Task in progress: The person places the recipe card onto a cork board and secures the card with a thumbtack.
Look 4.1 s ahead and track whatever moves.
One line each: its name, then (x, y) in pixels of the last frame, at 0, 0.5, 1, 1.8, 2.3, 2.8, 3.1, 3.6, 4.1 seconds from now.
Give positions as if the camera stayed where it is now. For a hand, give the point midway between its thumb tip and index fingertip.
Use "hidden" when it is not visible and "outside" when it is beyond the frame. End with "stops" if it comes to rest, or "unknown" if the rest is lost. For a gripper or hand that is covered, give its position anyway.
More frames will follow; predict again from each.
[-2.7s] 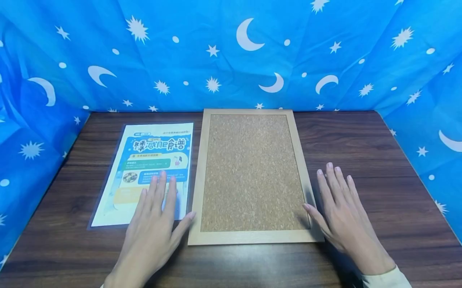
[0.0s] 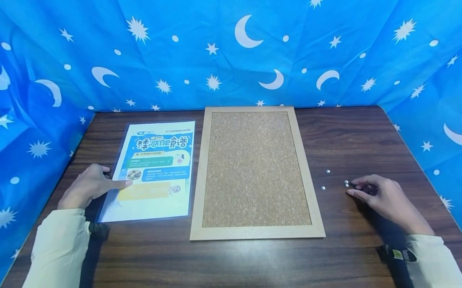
laminated recipe card: (152, 169) (150, 168) (149, 170) (133, 149) (181, 146) (220, 154) (238, 157) (249, 163) (249, 165)
silver thumbtack: (346, 186) (346, 186) (346, 186) (346, 186) (346, 186) (344, 186) (345, 185) (349, 178) (339, 175)
left hand: (109, 176) (111, 177) (105, 176) (88, 161) (133, 153) (171, 159) (191, 160) (204, 166) (200, 175)
right hand: (338, 187) (340, 187) (340, 187) (340, 186) (336, 186) (334, 185) (336, 183) (337, 180) (327, 176)

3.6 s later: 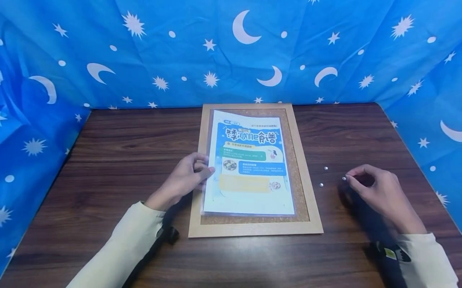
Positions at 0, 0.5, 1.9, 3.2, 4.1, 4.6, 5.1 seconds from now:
silver thumbtack: (346, 175) (337, 172) (287, 141) (247, 121) (228, 121) stops
left hand: (202, 164) (198, 173) (225, 185) stops
right hand: (335, 177) (325, 173) (277, 143) (236, 123) (217, 120) stops

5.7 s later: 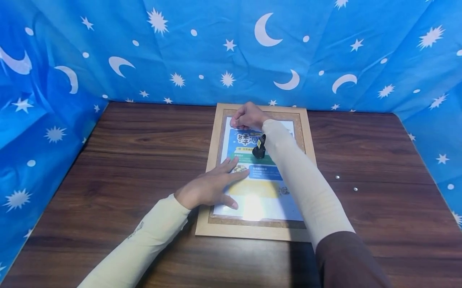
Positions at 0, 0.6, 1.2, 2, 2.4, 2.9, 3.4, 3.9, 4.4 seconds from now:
right hand: (223, 124) (223, 125) (224, 126) (227, 124) (225, 124) (257, 120) (326, 143) (329, 174) (325, 171)

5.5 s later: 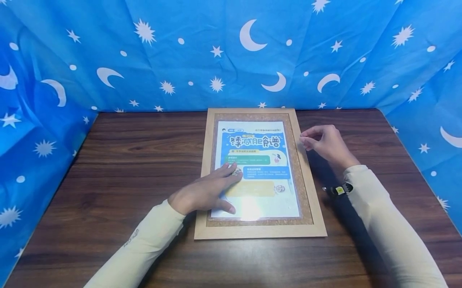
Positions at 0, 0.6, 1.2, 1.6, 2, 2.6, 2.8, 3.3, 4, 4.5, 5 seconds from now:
silver thumbtack: (301, 139) (285, 130) (283, 126) (279, 127) stops
right hand: (290, 138) (275, 132) (272, 126) (268, 125) (268, 127) (267, 128) (267, 128) (268, 126) (271, 127) stops

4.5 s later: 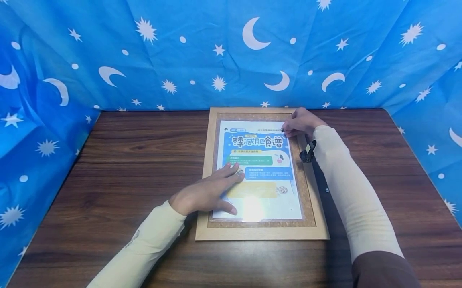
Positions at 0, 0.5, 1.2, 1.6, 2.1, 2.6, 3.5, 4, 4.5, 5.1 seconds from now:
silver thumbtack: hidden hidden hidden hidden hidden (350, 184) (343, 179) (296, 172) (253, 187) (230, 202)
right hand: (273, 128) (272, 130) (271, 128) (271, 128) (274, 129) (307, 154) (331, 179) (287, 173) (245, 188) (222, 200)

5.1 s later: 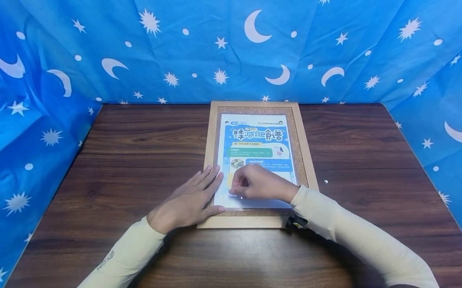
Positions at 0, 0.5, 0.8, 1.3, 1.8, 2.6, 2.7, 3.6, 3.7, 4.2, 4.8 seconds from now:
silver thumbtack: (231, 191) (226, 192) (222, 194) stops
right hand: (223, 191) (219, 193) (214, 193) (215, 194) (216, 194) (217, 195) (217, 194) (216, 195) (216, 195) (218, 193) (279, 173)

